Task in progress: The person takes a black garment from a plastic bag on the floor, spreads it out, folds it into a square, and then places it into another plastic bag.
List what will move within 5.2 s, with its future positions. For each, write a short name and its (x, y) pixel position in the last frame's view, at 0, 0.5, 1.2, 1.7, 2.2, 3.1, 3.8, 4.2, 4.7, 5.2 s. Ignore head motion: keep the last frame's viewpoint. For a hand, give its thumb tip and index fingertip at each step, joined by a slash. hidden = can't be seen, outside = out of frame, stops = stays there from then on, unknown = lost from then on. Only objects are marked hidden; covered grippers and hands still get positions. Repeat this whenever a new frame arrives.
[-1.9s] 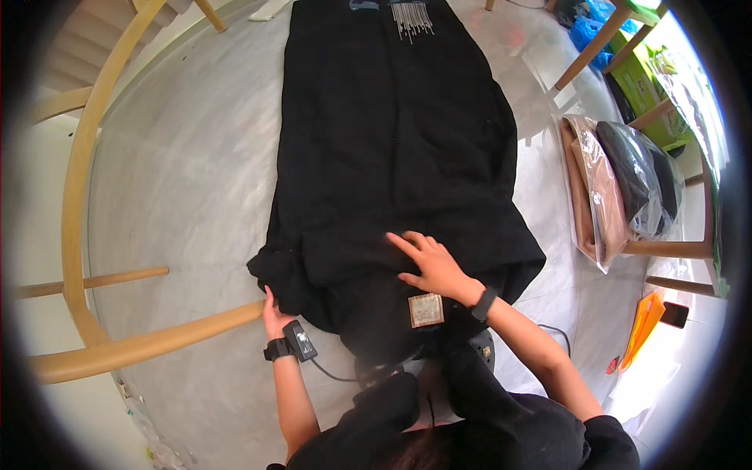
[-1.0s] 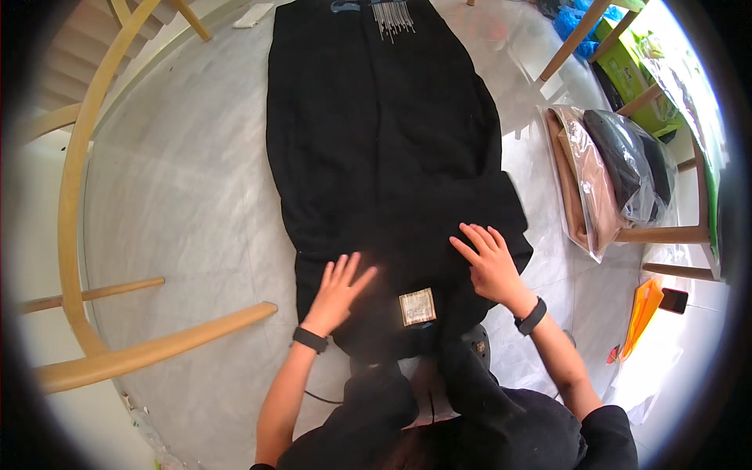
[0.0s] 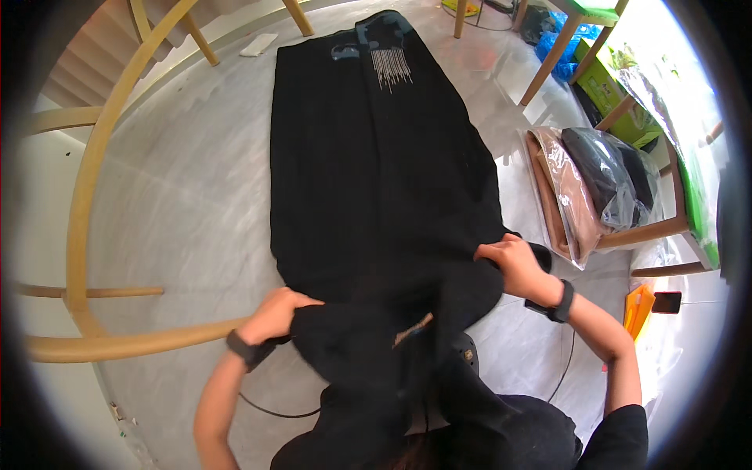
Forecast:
black garment: (382, 200) (387, 199) (385, 215) (388, 231) (390, 223) (396, 168) stops
left hand: (309, 311)/(320, 298) (320, 305)/(319, 270) (288, 331)/(296, 316) (329, 330)/(329, 287) (314, 304)/(319, 277) (346, 213)/(347, 186) (300, 215)/(300, 195) (349, 219)/(347, 189) (559, 250)/(566, 221) (565, 261)/(570, 231)
right hand: (486, 265)/(480, 257) (484, 269)/(466, 234) (518, 276)/(512, 260) (499, 276)/(478, 240) (488, 265)/(484, 256) (430, 181)/(432, 156) (605, 340)/(607, 333) (612, 394)/(627, 387) (590, 413)/(588, 407) (635, 363)/(634, 365)

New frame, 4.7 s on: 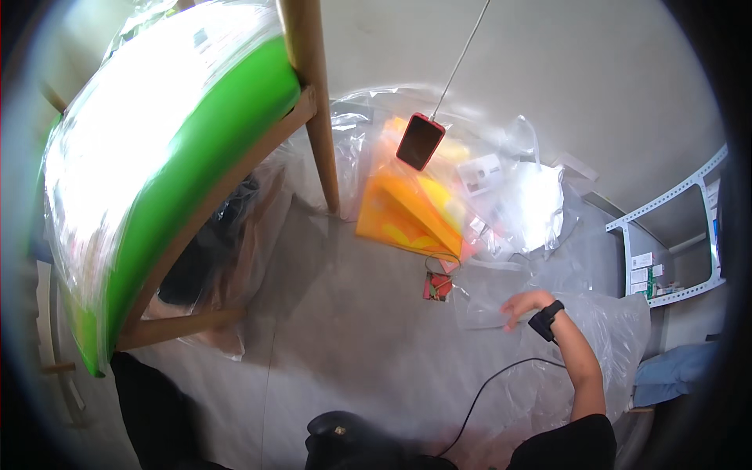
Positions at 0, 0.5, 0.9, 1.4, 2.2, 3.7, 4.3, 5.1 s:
clear plastic zip bag: (517, 200) (521, 193) (566, 203) (634, 195) (426, 324) (152, 449) (172, 430) (161, 441)
left hand: (212, 385)/(190, 362) (228, 378)/(204, 353) (243, 367)/(218, 339) (251, 372)/(223, 340) (358, 387)/(370, 370) outside outside outside
right hand: (507, 322)/(503, 309) (500, 205)/(501, 205) (582, 215)/(581, 211) (629, 232)/(627, 222) (410, 376)/(443, 332) (152, 380)/(157, 378) (134, 466)/(137, 464) unknown

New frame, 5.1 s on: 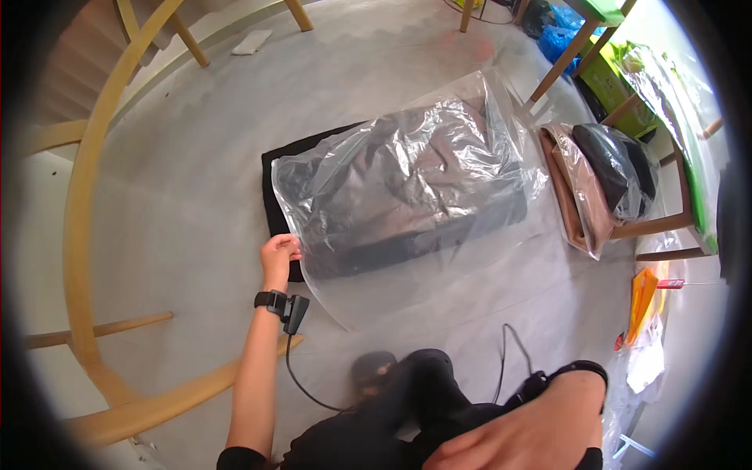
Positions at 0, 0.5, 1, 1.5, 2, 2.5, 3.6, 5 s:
black garment: (388, 194) (388, 194) (388, 194) (388, 194) (388, 194) (388, 194) (410, 209) (464, 296)
clear plastic zip bag: (405, 194) (414, 213) (429, 213) (435, 212) (436, 214) (351, 138) outside (295, 178)
left hand: (292, 238)/(292, 235) (382, 260)/(381, 256) (410, 272)/(411, 262) (417, 276)/(414, 264) (399, 276)/(402, 261) (395, 255)/(421, 222) unknown

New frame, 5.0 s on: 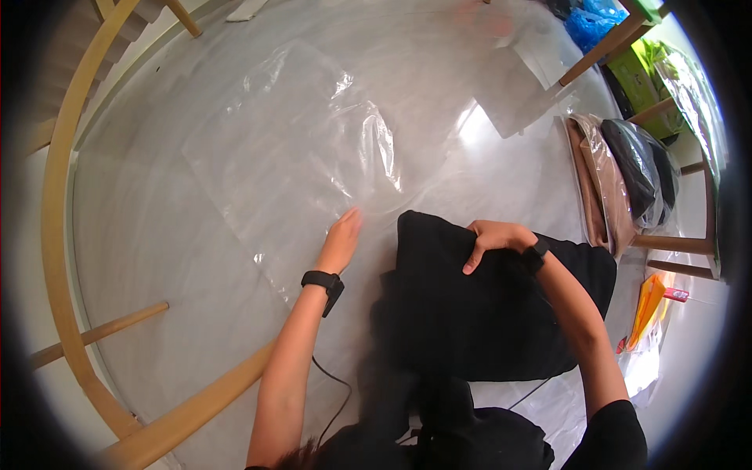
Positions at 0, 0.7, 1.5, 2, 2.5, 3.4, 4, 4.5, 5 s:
black garment: (488, 300) (497, 300) (480, 316) (479, 339) (488, 302) (498, 303) (470, 275) (483, 269) (485, 267)
clear plastic zip bag: (305, 164) (296, 239) (296, 239) (296, 239) (308, 244) (401, 269) (379, 162) (370, 187) (378, 161)
left hand: (361, 222)/(359, 208) (380, 273)/(390, 249) (356, 281)/(353, 259) (374, 291)/(371, 272) (377, 303)/(378, 285) (429, 294)/(438, 273) (330, 260)/(329, 250) (380, 297)/(379, 289) (332, 261)/(329, 260)
right hand: (468, 269)/(459, 255) (478, 230)/(482, 225) (499, 278)/(487, 263) (565, 342)/(563, 316) (510, 241)/(505, 231) (445, 205)/(447, 196) (468, 165)/(473, 164) (474, 168)/(477, 162) (428, 318)/(428, 296)

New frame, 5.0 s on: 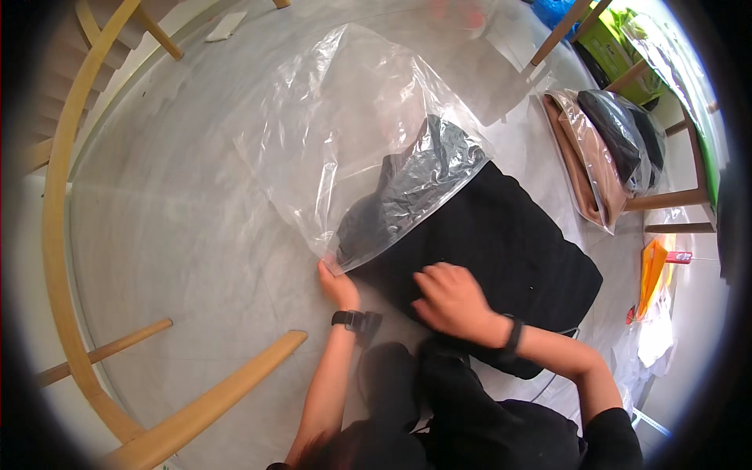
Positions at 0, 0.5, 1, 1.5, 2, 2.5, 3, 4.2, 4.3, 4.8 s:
black garment: (476, 241) (465, 242) (457, 233) (441, 226) (386, 249) (386, 241) (386, 241) (420, 277) (421, 277) (502, 324)
clear plastic zip bag: (358, 147) (349, 145) (323, 147) (341, 110) (384, 85) (370, 94) (384, 134) (423, 174) (424, 168) (486, 131)
left hand: (328, 257)/(325, 256) (354, 267)/(347, 267) (341, 268)/(317, 250) (340, 213)/(317, 180) (286, 184)/(304, 144) (284, 186)/(276, 155) (290, 240)/(290, 237) (329, 292)/(332, 279) (339, 278)/(357, 276) (278, 239)/(301, 263)
right hand: (426, 299)/(422, 276) (374, 261)/(371, 226) (433, 249)/(429, 217) (533, 252)/(537, 234) (456, 337)/(451, 325) (471, 157)/(471, 145) (468, 239)/(470, 232) (482, 287)/(481, 279) (485, 277)/(480, 278) (613, 205)/(623, 241)

